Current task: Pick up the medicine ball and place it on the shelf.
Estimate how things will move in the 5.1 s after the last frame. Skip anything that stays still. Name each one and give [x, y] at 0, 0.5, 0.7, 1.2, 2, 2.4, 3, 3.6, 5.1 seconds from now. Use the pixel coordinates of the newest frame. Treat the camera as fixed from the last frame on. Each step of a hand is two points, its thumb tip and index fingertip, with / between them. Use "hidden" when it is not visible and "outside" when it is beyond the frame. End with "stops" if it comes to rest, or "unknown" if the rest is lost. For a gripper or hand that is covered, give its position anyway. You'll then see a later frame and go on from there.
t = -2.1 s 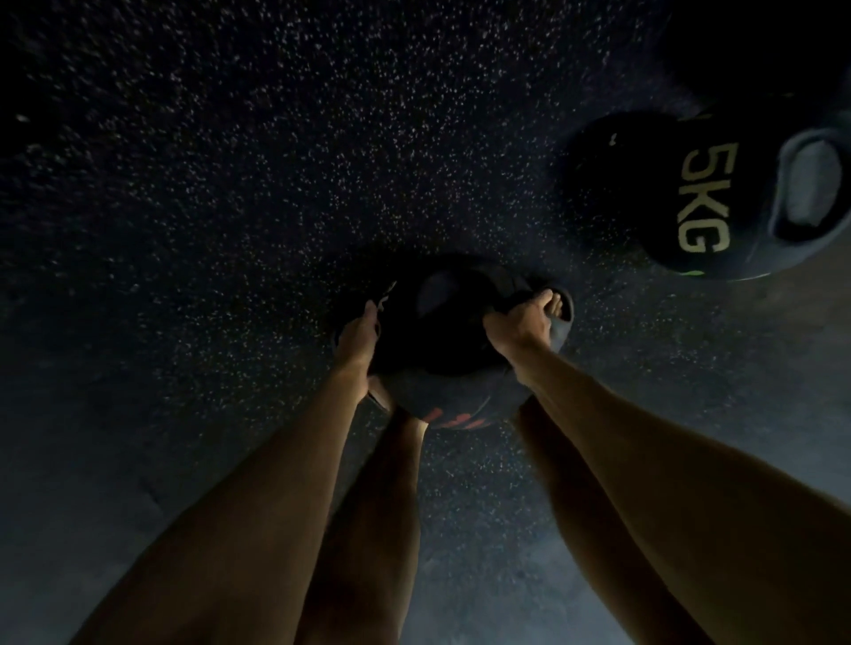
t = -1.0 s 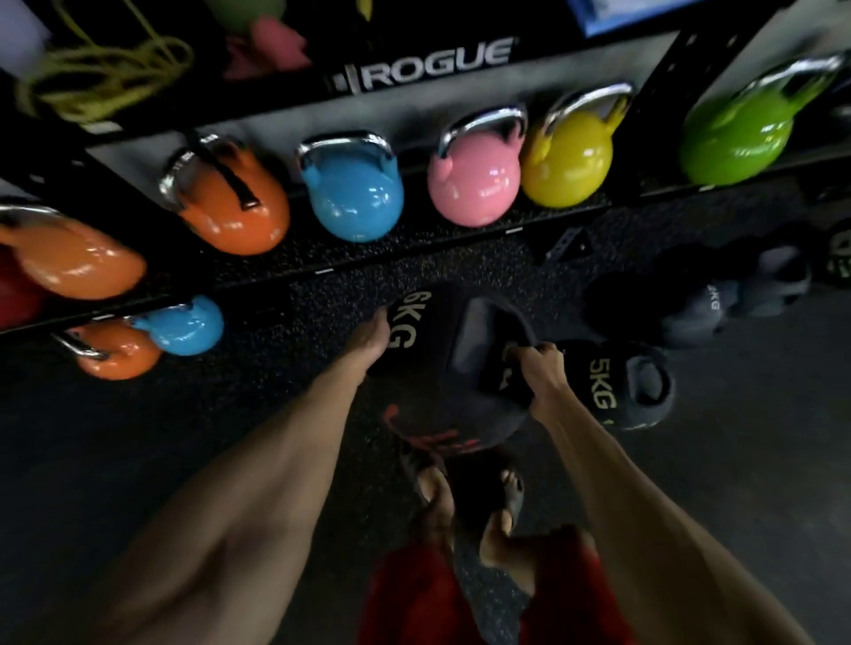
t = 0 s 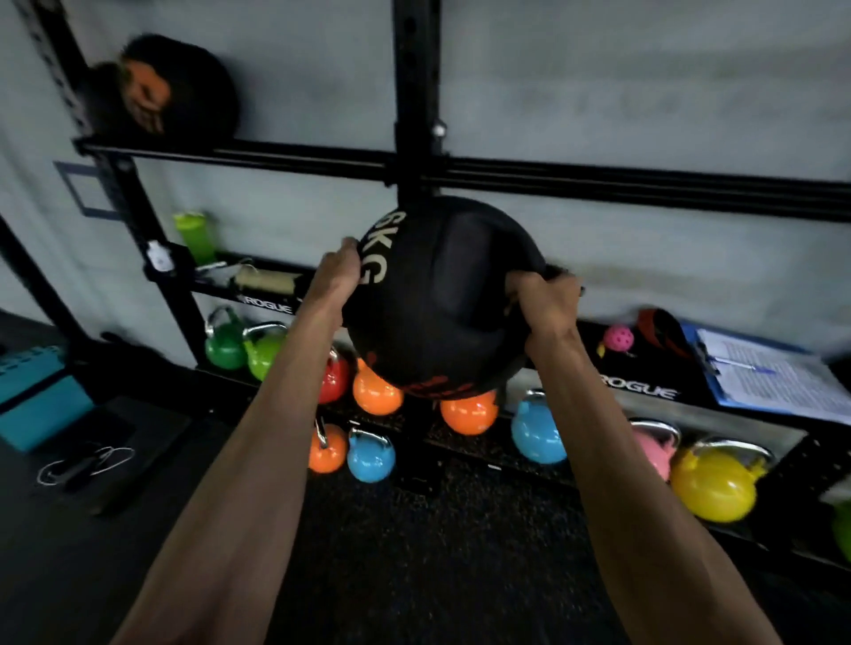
black 6 kg medicine ball with red print: [444, 297] [243, 142] [216, 112] [218, 73] [233, 83] [228, 83] [218, 88] hidden hidden
left hand: [347, 241]/[371, 262] [158, 96]/[200, 111] [146, 78]/[181, 89] [158, 51]/[183, 57] [198, 67]/[219, 73] [197, 75]/[212, 77] [242, 174]/[242, 159] [405, 421]/[405, 423] outside
right hand: [506, 284]/[502, 279] [325, 139]/[327, 124] [294, 111]/[300, 96] [277, 75]/[271, 54] [285, 87]/[282, 74] [281, 85]/[287, 75] [298, 182]/[306, 176] [413, 454]/[414, 462] outside

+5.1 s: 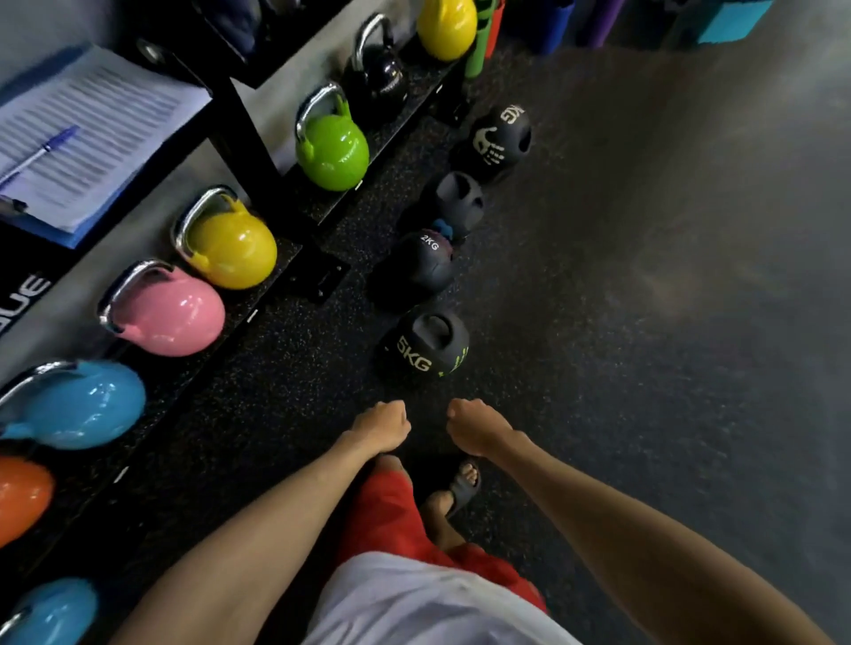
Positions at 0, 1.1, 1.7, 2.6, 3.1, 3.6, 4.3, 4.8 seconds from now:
black 5 kg medicine ball with green print: [432, 344] [432, 344] [429, 335] [443, 346] [415, 299] [349, 317] outside hidden
left hand: [405, 416]/[403, 421] [433, 360]/[435, 364] [446, 303]/[442, 318] [443, 320]/[443, 328] [419, 267]/[416, 275] [332, 335]/[339, 337] unknown
right hand: [454, 418]/[457, 421] [466, 338]/[466, 338] [459, 321]/[462, 325] [474, 305]/[476, 322] [469, 270]/[451, 283] [397, 243]/[387, 268] unknown

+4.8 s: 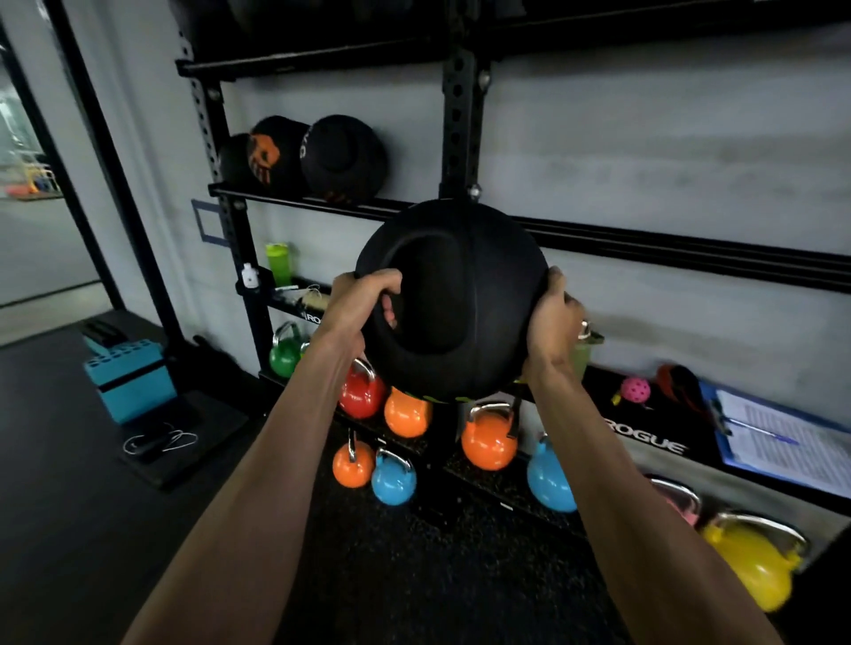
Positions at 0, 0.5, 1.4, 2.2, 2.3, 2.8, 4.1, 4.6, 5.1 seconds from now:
black 5 kg medicine ball with green print: [451, 301] [391, 232] [391, 174] [418, 166] stops
left hand: [396, 292]/[387, 293] [344, 223]/[337, 221] [333, 165]/[324, 166] [371, 126]/[366, 135] [371, 126]/[365, 136] [370, 135]/[363, 140] [366, 149]/[359, 135] [370, 208]/[365, 195] [449, 378]/[452, 381]
right hand: [552, 266]/[521, 292] [449, 199]/[433, 216] [402, 143]/[386, 150] [419, 139]/[424, 131] [418, 138]/[424, 130] [422, 137]/[429, 129] [407, 148]/[416, 131] [399, 216]/[405, 202] [468, 412]/[474, 411]

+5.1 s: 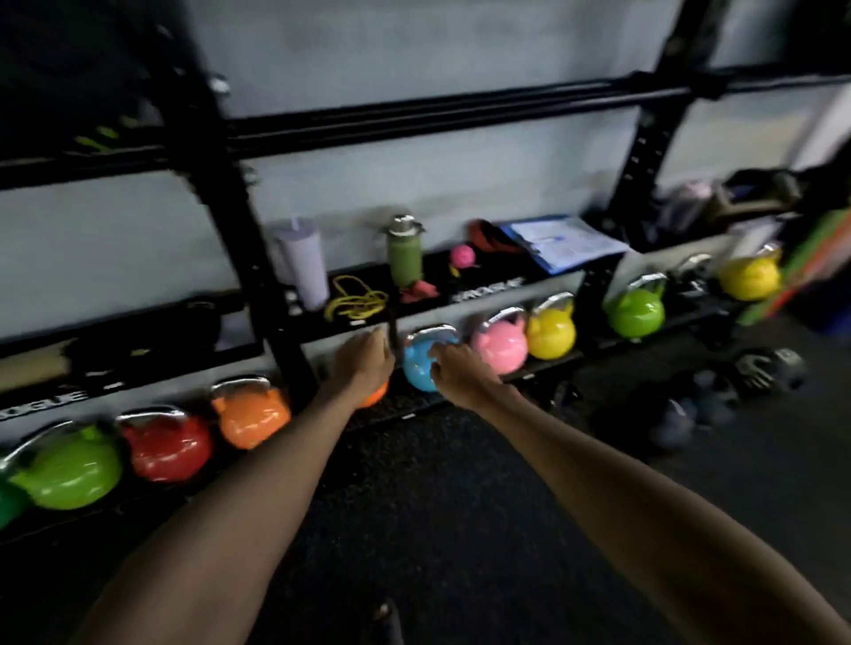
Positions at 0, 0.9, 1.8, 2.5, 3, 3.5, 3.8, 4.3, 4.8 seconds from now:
black 2 kg medicine ball with red stitching: [668, 422] [668, 422] [668, 422] [668, 422] [665, 416] [661, 426] [693, 413] [738, 353] [812, 276]
left hand: [385, 347]/[384, 348] [736, 474]/[726, 475] [764, 388]/[758, 394] [726, 383]/[725, 388] [652, 394]/[632, 398] [648, 398]/[633, 412] [678, 373]/[664, 391] [711, 318]/[701, 342] [786, 242]/[750, 267]
right hand: [436, 365]/[432, 361] [786, 499]/[776, 506] [815, 397]/[810, 406] [768, 398]/[764, 407] [702, 416]/[702, 435] [700, 419]/[690, 435] [732, 412]/[717, 425] [789, 339]/[778, 357] outside

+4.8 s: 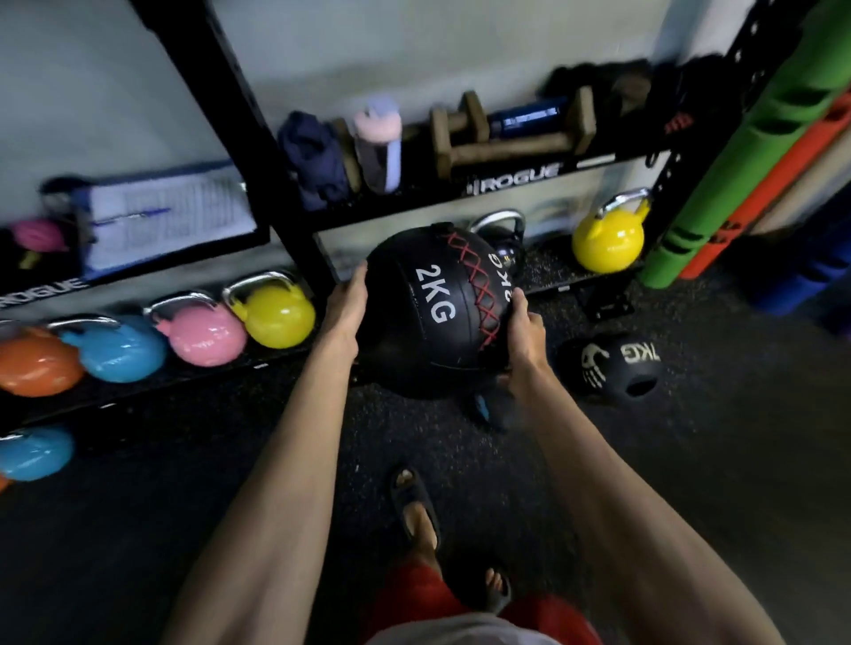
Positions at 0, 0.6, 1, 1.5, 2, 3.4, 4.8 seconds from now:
black 2 kg medicine ball with red stitching: [436, 310] [183, 145] outside outside outside outside hidden
left hand: [363, 257]/[369, 282] outside/[12, 129] outside unknown
right hand: [517, 287]/[507, 313] [276, 10]/[301, 90] outside outside outside outside [85, 347]/[95, 358]

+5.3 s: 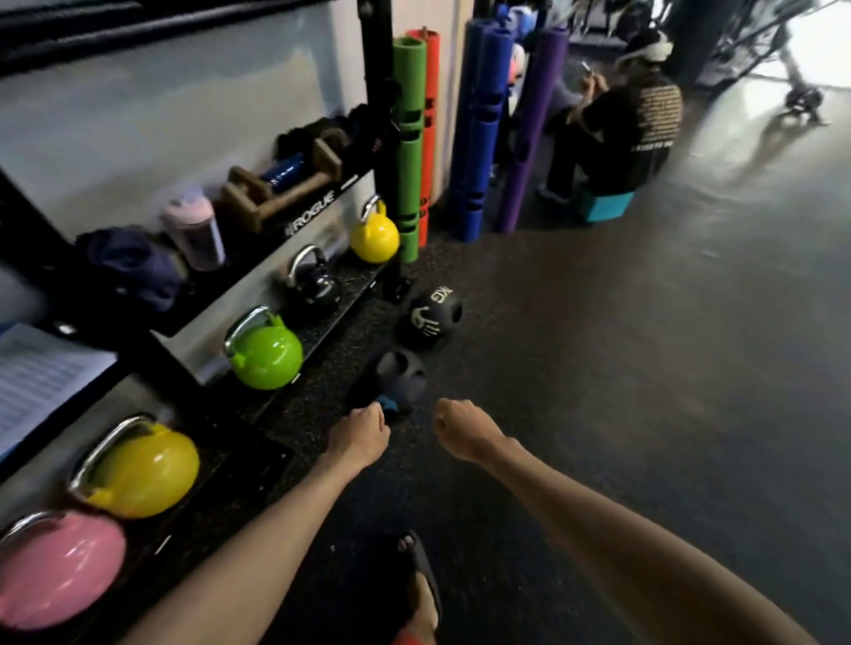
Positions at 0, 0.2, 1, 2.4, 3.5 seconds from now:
black 9 kg medicine ball with blue print: [396, 379] [396, 379] [396, 379] [396, 379] [431, 365]
left hand: [387, 420]/[384, 423] [405, 396]/[402, 400] [426, 330]/[428, 335] [407, 389]/[407, 397] [412, 395]/[422, 394]
right hand: [445, 417]/[443, 426] [472, 401]/[470, 409] [462, 318]/[464, 327] [417, 366]/[402, 363] [425, 351]/[425, 347]

